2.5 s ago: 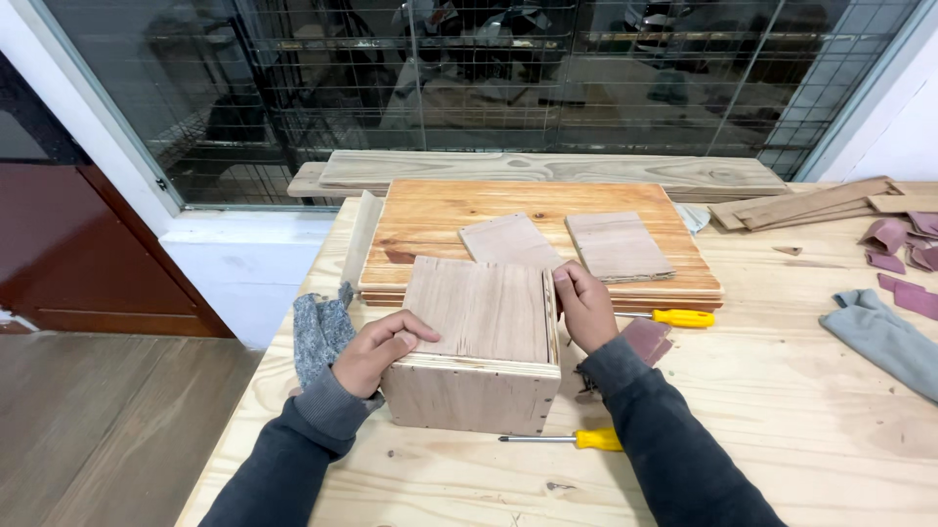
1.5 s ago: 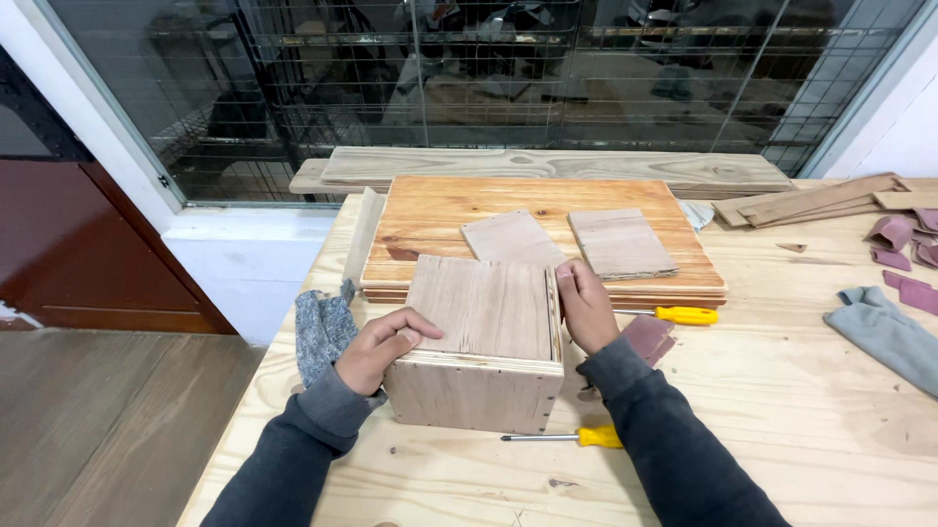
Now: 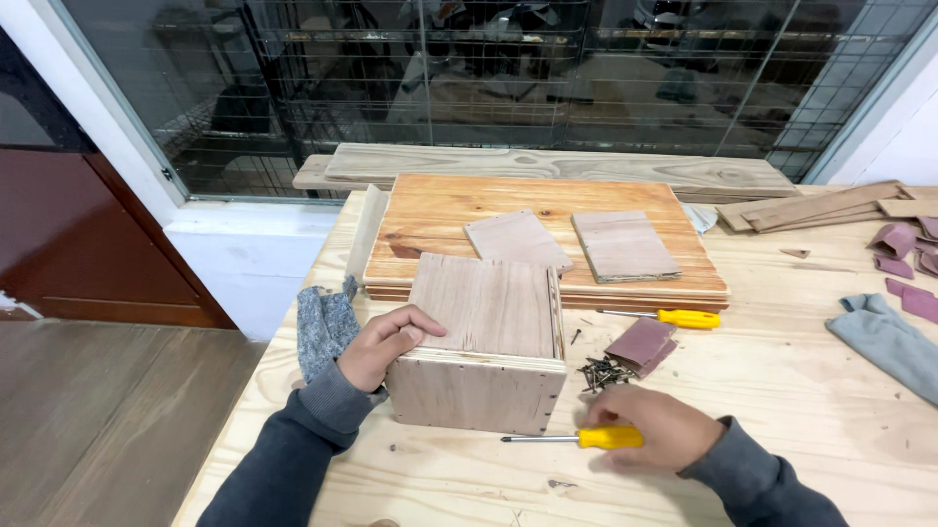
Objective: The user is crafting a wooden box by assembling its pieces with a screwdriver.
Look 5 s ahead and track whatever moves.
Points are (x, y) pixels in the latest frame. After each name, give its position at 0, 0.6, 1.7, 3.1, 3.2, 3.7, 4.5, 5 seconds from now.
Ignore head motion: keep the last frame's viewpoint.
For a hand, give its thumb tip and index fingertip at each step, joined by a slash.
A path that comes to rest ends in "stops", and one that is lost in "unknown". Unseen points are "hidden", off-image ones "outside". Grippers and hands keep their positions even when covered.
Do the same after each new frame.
large yellow-handled screwdriver: (580, 438) (679, 274) (646, 283) (642, 281) (641, 285) (639, 279) stops
right hand: (596, 465)/(599, 424) (714, 288)/(723, 274) (695, 276)/(696, 273) (686, 280)/(688, 270) (693, 272)/(684, 282) (684, 276)/(681, 263) (685, 267)/(678, 261) (689, 266)/(675, 274)

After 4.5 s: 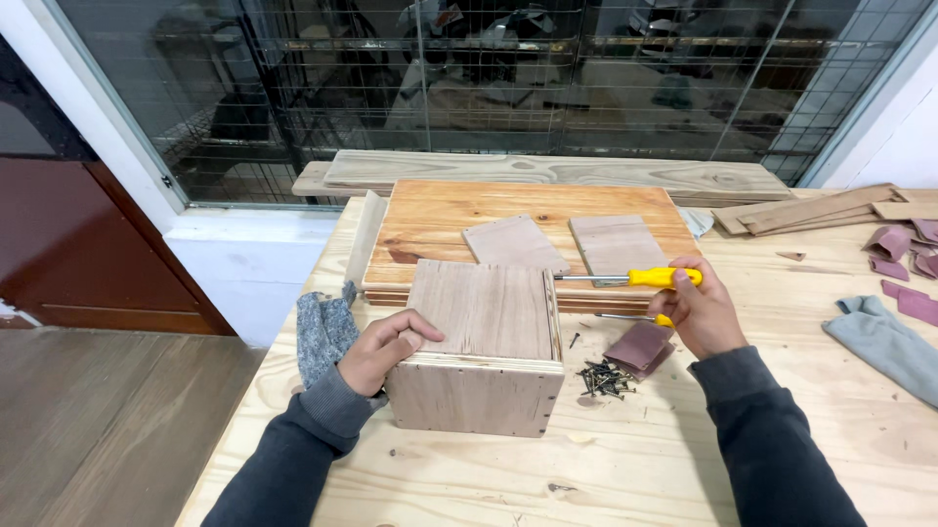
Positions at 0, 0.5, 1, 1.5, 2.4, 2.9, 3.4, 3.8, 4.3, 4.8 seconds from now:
partly assembled plywood box: (478, 348) (478, 349) (477, 348) (477, 347) (477, 347) (477, 346) (480, 346) (486, 351) (488, 352) (460, 333)
large yellow-handled screwdriver: (632, 277) (630, 279) (628, 278) (627, 277) (627, 278) (647, 281) (575, 376) (571, 406) (556, 388) (556, 388)
left hand: (413, 334)/(438, 334) (414, 335)/(439, 334) (413, 334)/(438, 334) (415, 334)/(439, 333) (414, 335)/(438, 333) (414, 335)/(439, 334) (423, 335)/(439, 341) (431, 343)/(449, 342) (430, 345)/(448, 348) (424, 355)/(449, 349)
right hand: (681, 270)/(674, 265) (685, 270)/(672, 278) (683, 266)/(667, 271) (681, 266)/(667, 264) (675, 268)/(660, 268) (700, 264)/(691, 283) (578, 390)/(602, 392) (570, 417)/(583, 394) (558, 374)/(554, 328) (540, 320)/(538, 292)

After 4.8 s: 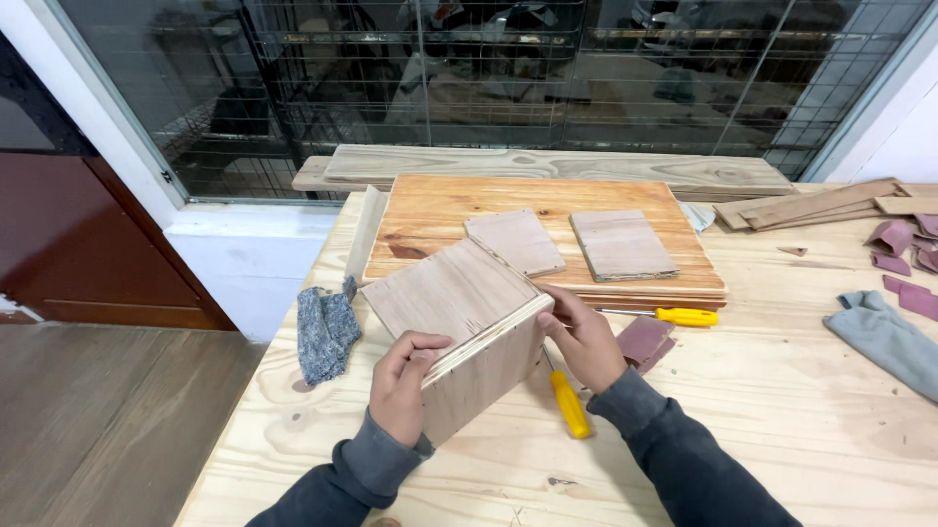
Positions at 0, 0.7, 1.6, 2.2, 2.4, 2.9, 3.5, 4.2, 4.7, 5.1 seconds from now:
large yellow-handled screwdriver: (558, 378) (558, 378) hidden hidden hidden hidden hidden hidden (555, 376) (567, 356)
dark screw: hidden (573, 335) (503, 356) (504, 361) hidden hidden hidden hidden (505, 355) (522, 332)
left hand: (426, 351)/(450, 345) (427, 354)/(452, 347) (441, 361)/(460, 353) (440, 362)/(461, 353) (440, 361)/(461, 354) (441, 361)/(462, 354) (441, 362)/(462, 355) (482, 389)/(468, 357) (481, 390)/(465, 364) (505, 368)/(488, 343)
right hand: (542, 315)/(539, 288) (587, 336)/(574, 331) (509, 367)/(511, 366) (494, 374)/(507, 361) (500, 364)/(504, 362) (503, 353)/(506, 385) (503, 356)/(511, 382) (508, 356)/(511, 366) (557, 438)/(577, 399) (600, 380)/(599, 361)

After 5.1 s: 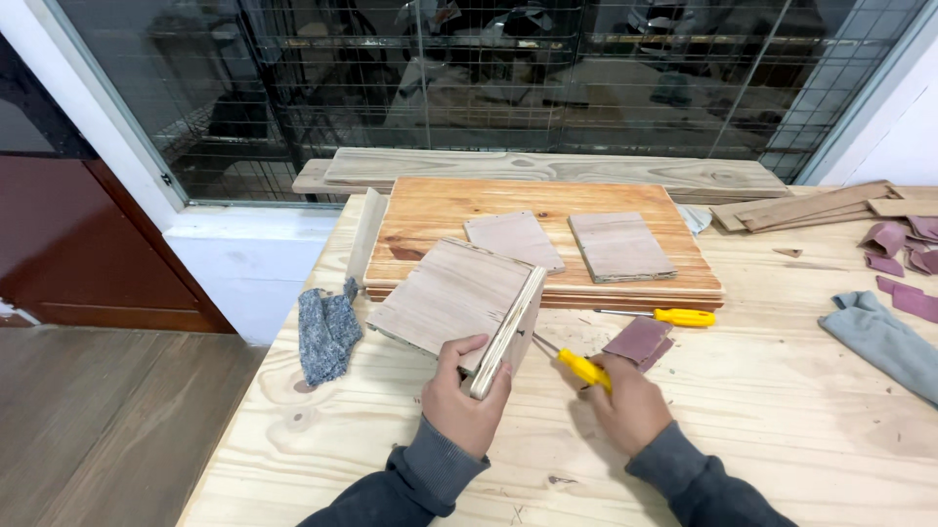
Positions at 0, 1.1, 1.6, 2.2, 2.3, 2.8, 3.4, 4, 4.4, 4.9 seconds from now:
partly assembled plywood box: (463, 318) (453, 325) (447, 324) (443, 324) (441, 323) (439, 323) (442, 323) stops
large yellow-handled screwdriver: (564, 356) (625, 340) (612, 328) (609, 334) (609, 327) (602, 331) (607, 330) (602, 333) (606, 336) (607, 344)
right hand: (598, 381)/(596, 362) (691, 334)/(687, 333) (670, 330)/(661, 315) (684, 321)/(659, 336) (668, 337)/(665, 316) (665, 321)/(656, 341) (665, 338)/(656, 325) (660, 322)/(642, 339) (660, 318)/(632, 328) (657, 329)/(625, 338)

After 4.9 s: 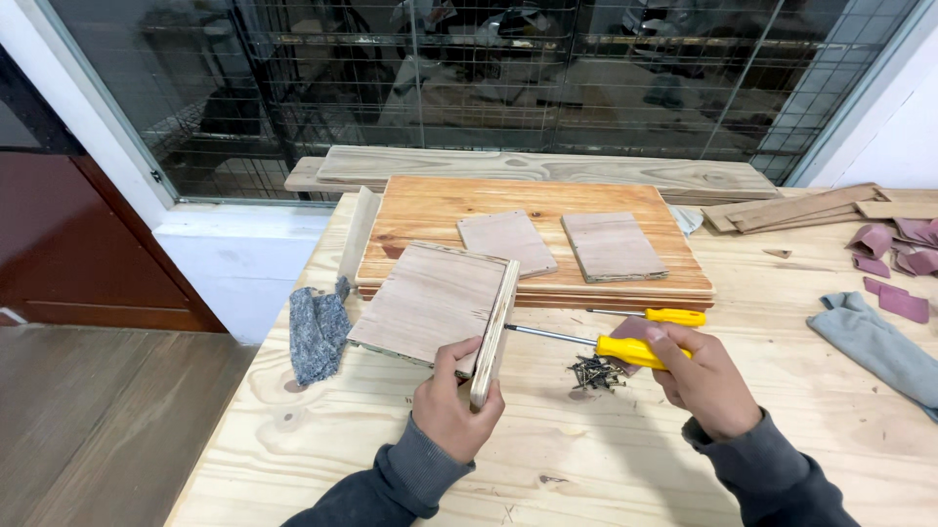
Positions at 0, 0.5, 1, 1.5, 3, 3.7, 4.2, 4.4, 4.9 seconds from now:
large yellow-handled screwdriver: (599, 344) (601, 344) (599, 344) (604, 345) (600, 361) stops
right hand: (649, 329)/(617, 338) (654, 331)/(644, 359) (644, 333)/(647, 362) (645, 331)/(668, 362) (623, 386)/(622, 355) (621, 377)/(619, 355) (609, 385)/(614, 352) (615, 385)/(614, 359) (612, 371)/(601, 375)

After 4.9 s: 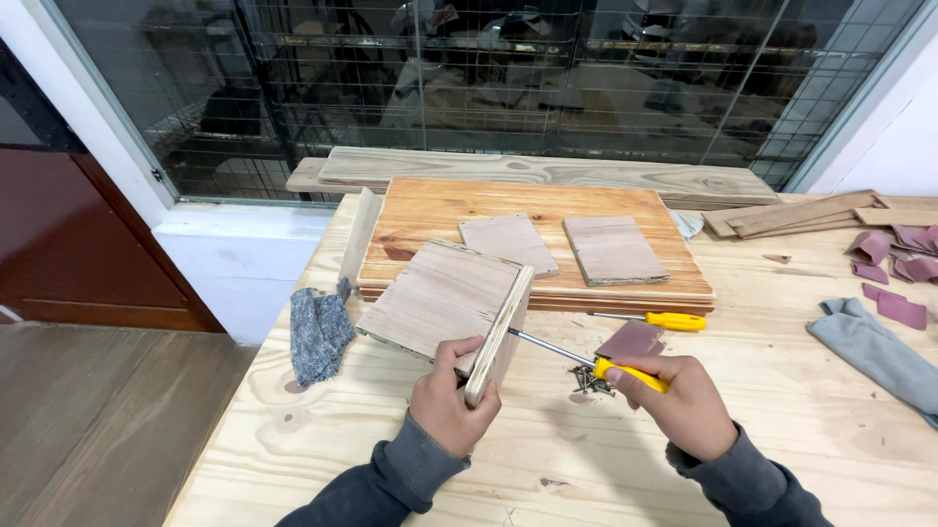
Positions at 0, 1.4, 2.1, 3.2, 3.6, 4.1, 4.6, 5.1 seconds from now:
large yellow-handled screwdriver: (598, 366) (566, 418) (566, 418) (566, 418) (566, 417) (629, 300) (623, 294) (611, 291)
dark screw: hidden hidden (547, 288) (529, 288) (527, 287) (534, 284) (533, 283) (526, 282)
left hand: (490, 388)/(479, 342) (485, 386)/(472, 344) (486, 389)/(473, 346) (488, 384)/(470, 342) (489, 383)/(470, 342) (377, 268)/(377, 271) (431, 273)/(433, 237) (432, 265)/(434, 242)
right hand: (612, 372)/(601, 376) (568, 379)/(570, 377) (551, 292)/(554, 287) (541, 277)/(523, 316) (593, 442)/(588, 416) (672, 300)/(672, 292) (669, 293)/(670, 287) (652, 287)/(653, 284)

